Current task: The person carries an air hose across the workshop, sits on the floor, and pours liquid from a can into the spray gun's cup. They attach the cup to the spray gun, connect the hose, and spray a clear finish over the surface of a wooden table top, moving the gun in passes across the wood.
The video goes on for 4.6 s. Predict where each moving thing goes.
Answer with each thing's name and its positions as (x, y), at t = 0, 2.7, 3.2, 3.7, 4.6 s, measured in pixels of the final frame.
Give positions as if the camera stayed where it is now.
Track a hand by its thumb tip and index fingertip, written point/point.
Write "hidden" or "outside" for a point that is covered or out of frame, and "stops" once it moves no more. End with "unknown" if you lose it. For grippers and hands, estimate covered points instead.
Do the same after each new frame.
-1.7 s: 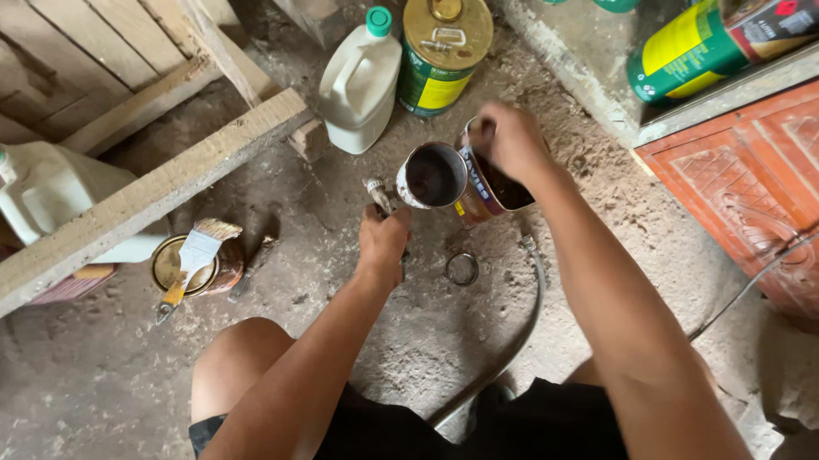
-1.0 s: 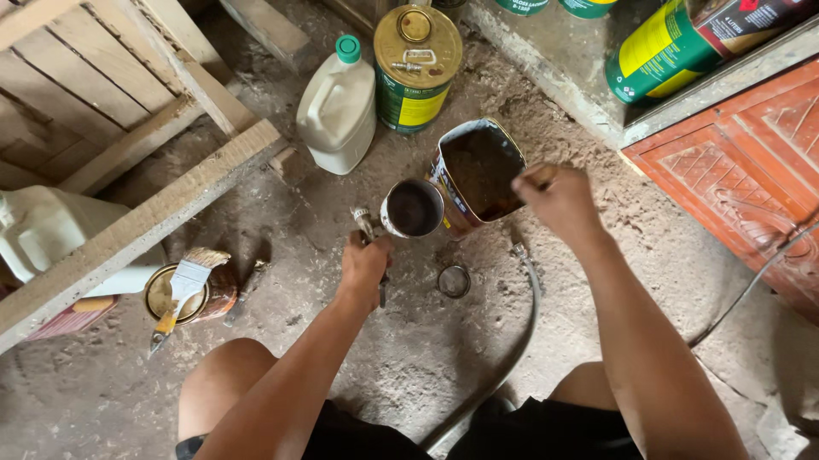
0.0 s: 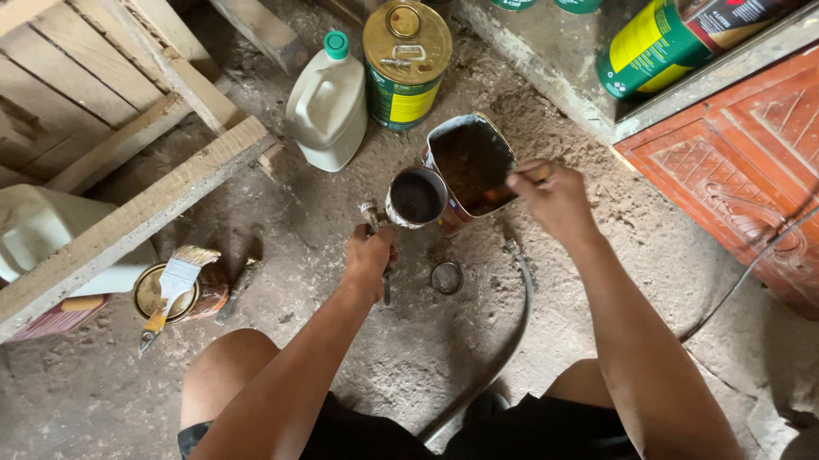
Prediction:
metal spray gun with cup: (394, 213) (350, 241) stops
wooden stirring stick: (514, 184) hidden (493, 181) stops
blue rag: hidden outside outside (359, 64) (352, 175)
left hand: (392, 232)/(387, 230) outside (258, 457)/(170, 362) (338, 127)/(292, 59) (509, 354)/(543, 266)
right hand: (512, 177)/(512, 174) (463, 194)/(465, 179) (275, 44)/(261, 31) (294, 18)/outside outside

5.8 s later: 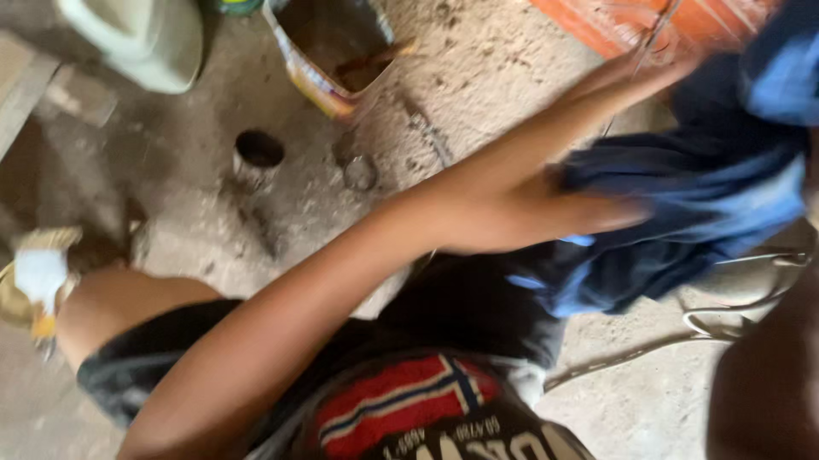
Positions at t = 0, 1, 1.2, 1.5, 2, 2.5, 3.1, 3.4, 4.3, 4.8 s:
metal spray gun with cup: (251, 176) (251, 176) (251, 176) (251, 176) (251, 176) (251, 176) (245, 176) (205, 142) (252, 124) (285, 113)
open rectangular Davies can: (333, 51) (333, 51) (333, 51) (333, 51) (333, 51) (333, 51) (333, 51) (326, 43) (366, 67) (396, 49)
wooden stirring stick: (377, 57) (377, 57) (377, 57) (377, 57) (383, 48) (362, 58) (368, 77) (365, 74) (419, 72) (466, 61)
blue rag: (685, 198) (516, 125) (483, 111) outside outside outside stops
left hand: (622, 209)/(670, 98) (435, 227)/(403, 152) (517, 249)/(466, 112) (1, 115)/outside outside (232, 181)/(177, 175) (250, 188)/(247, 201) (228, 166)/(239, 173) (263, 152)/(242, 162) (288, 130)/(262, 144)

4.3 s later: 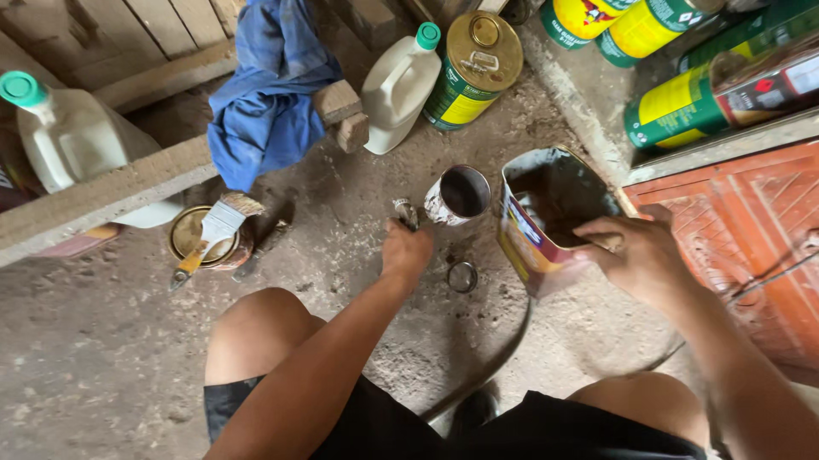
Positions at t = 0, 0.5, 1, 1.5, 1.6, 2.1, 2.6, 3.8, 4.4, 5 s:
metal spray gun with cup: (435, 208) (460, 212) (470, 203) (468, 205) (467, 204) (469, 206) (470, 207) (468, 208) (448, 192) (394, 171)
open rectangular Davies can: (557, 217) (607, 222) (602, 213) (605, 214) (606, 212) (609, 214) (611, 214) (603, 213) (572, 201) (470, 134)
wooden stirring stick: (596, 239) (662, 253) (648, 247) (646, 245) (649, 244) (652, 247) (650, 247) (636, 244) (614, 219) (477, 176)
left hand: (424, 229)/(396, 226) (451, 223)/(418, 222) (462, 221)/(429, 217) (459, 222)/(426, 217) (459, 222)/(422, 215) (462, 222)/(421, 215) (462, 222)/(427, 218) (461, 223)/(425, 217) (440, 207)/(409, 210) (391, 193)/(362, 192)
right hand: (579, 253)/(580, 236) (672, 270)/(643, 246) (663, 258)/(638, 238) (668, 257)/(644, 236) (670, 258)/(645, 234) (677, 261)/(652, 238) (677, 260)/(655, 238) (672, 257)/(654, 234) (622, 234)/(620, 216) (471, 179)/(476, 161)

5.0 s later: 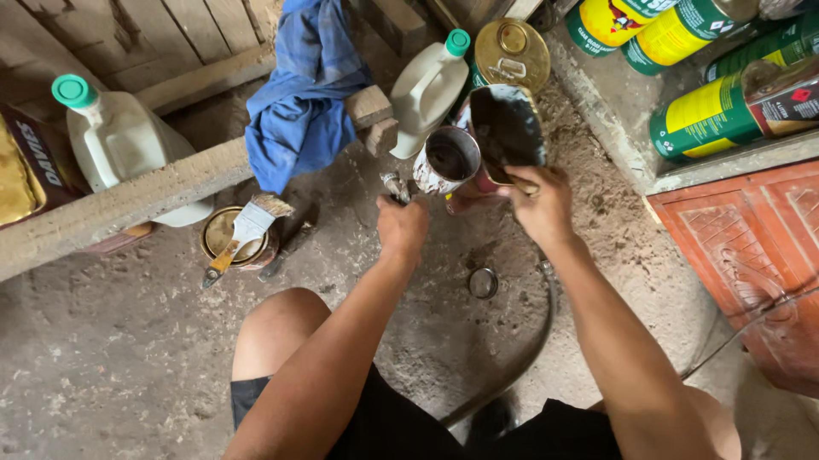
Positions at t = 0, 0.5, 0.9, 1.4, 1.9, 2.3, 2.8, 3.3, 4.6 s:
metal spray gun with cup: (425, 176) (429, 185) (441, 194) (457, 207) (457, 234) (486, 266) (498, 261) (494, 260) (485, 246)
wooden stirring stick: (518, 181) (540, 171) stops
round metal cup lid: (482, 282) (482, 282) (482, 282) (483, 284) (621, 201) (563, 256) (554, 262) (553, 262) (540, 241)
left hand: (420, 197)/(390, 197) (423, 207)/(397, 201) (435, 216)/(415, 209) (448, 229)/(435, 221) (449, 254)/(435, 235) (473, 285)/(455, 262) (485, 276)/(473, 251) (478, 276)/(462, 252) (472, 260)/(449, 242)
right hand: (500, 185)/(506, 168) (506, 166)/(511, 146) (519, 214)/(542, 200) (460, 294)/(495, 255) (601, 206)/(642, 189) (544, 283)/(584, 256) (516, 296)/(532, 246) (524, 274)/(531, 242) (560, 213)/(561, 205)

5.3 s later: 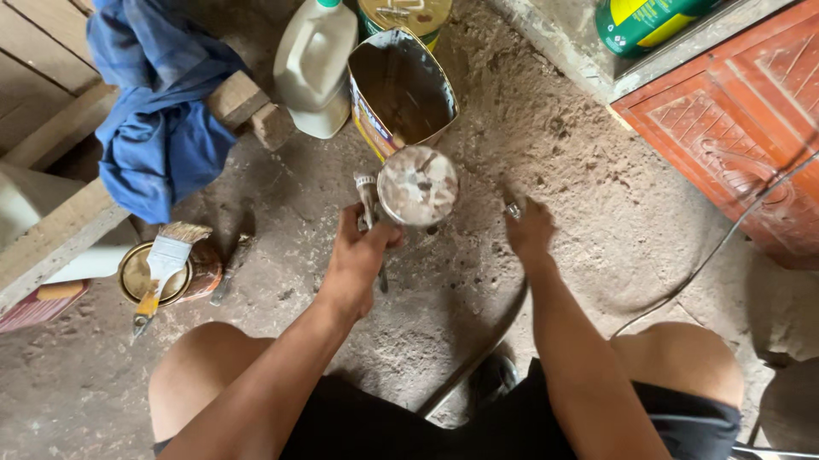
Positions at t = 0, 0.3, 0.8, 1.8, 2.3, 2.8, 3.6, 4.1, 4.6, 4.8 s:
metal spray gun with cup: (389, 208) (392, 228) (379, 312) (641, 235) hidden hidden hidden hidden hidden hidden
round metal cup lid: (417, 185) (420, 210) (403, 306) (813, 171) hidden hidden hidden hidden hidden hidden
gray air hose: (502, 327) (496, 334) (515, 391) outside outside hidden hidden hidden hidden hidden
left hand: (394, 228)/(374, 209) (397, 245)/(380, 220) (396, 325)/(376, 287) (580, 389)/(546, 301) unknown
right hand: (499, 208)/(521, 188) (499, 202)/(517, 185) (538, 223)/(542, 220) unknown

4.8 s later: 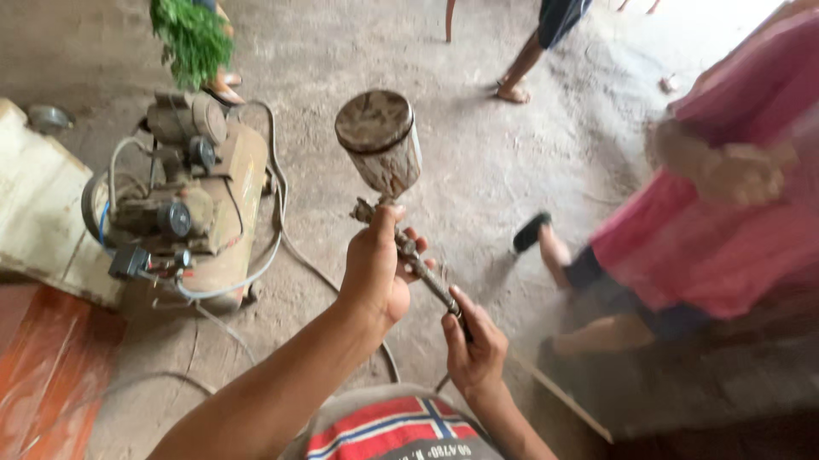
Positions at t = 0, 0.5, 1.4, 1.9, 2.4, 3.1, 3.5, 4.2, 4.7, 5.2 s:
metal spray gun with cup: (388, 202) (447, 182) (513, 208) (508, 235) (539, 267) (516, 201) (515, 195) (561, 222) (575, 215) (570, 207)
round metal cup lid: (374, 121) (455, 110) (551, 145) (564, 220) (599, 244) (598, 143) (599, 121) (657, 151) (678, 152) (667, 151)
gray air hose: (314, 271) (330, 245) (282, 209) (297, 217) (311, 231) (314, 219) (331, 229) (366, 250) (369, 251) (342, 250)
left hand: (398, 209)/(402, 220) (454, 188)/(453, 201) (514, 211)/(515, 227) (507, 252)/(502, 257) (454, 263)/(464, 261) (452, 298)/(461, 286) (492, 306)/(484, 305) (528, 330)/(532, 327) (534, 320)/(545, 324) (490, 284)/(497, 284)
right hand: (449, 314)/(457, 288) (470, 290)/(486, 267) (494, 295)/(520, 286) (470, 284)/(488, 260) (498, 306)/(507, 287) (521, 247)/(489, 242) (546, 239)/(490, 232) (601, 270)/(541, 252) (615, 266)/(551, 245) (565, 263)/(548, 240)

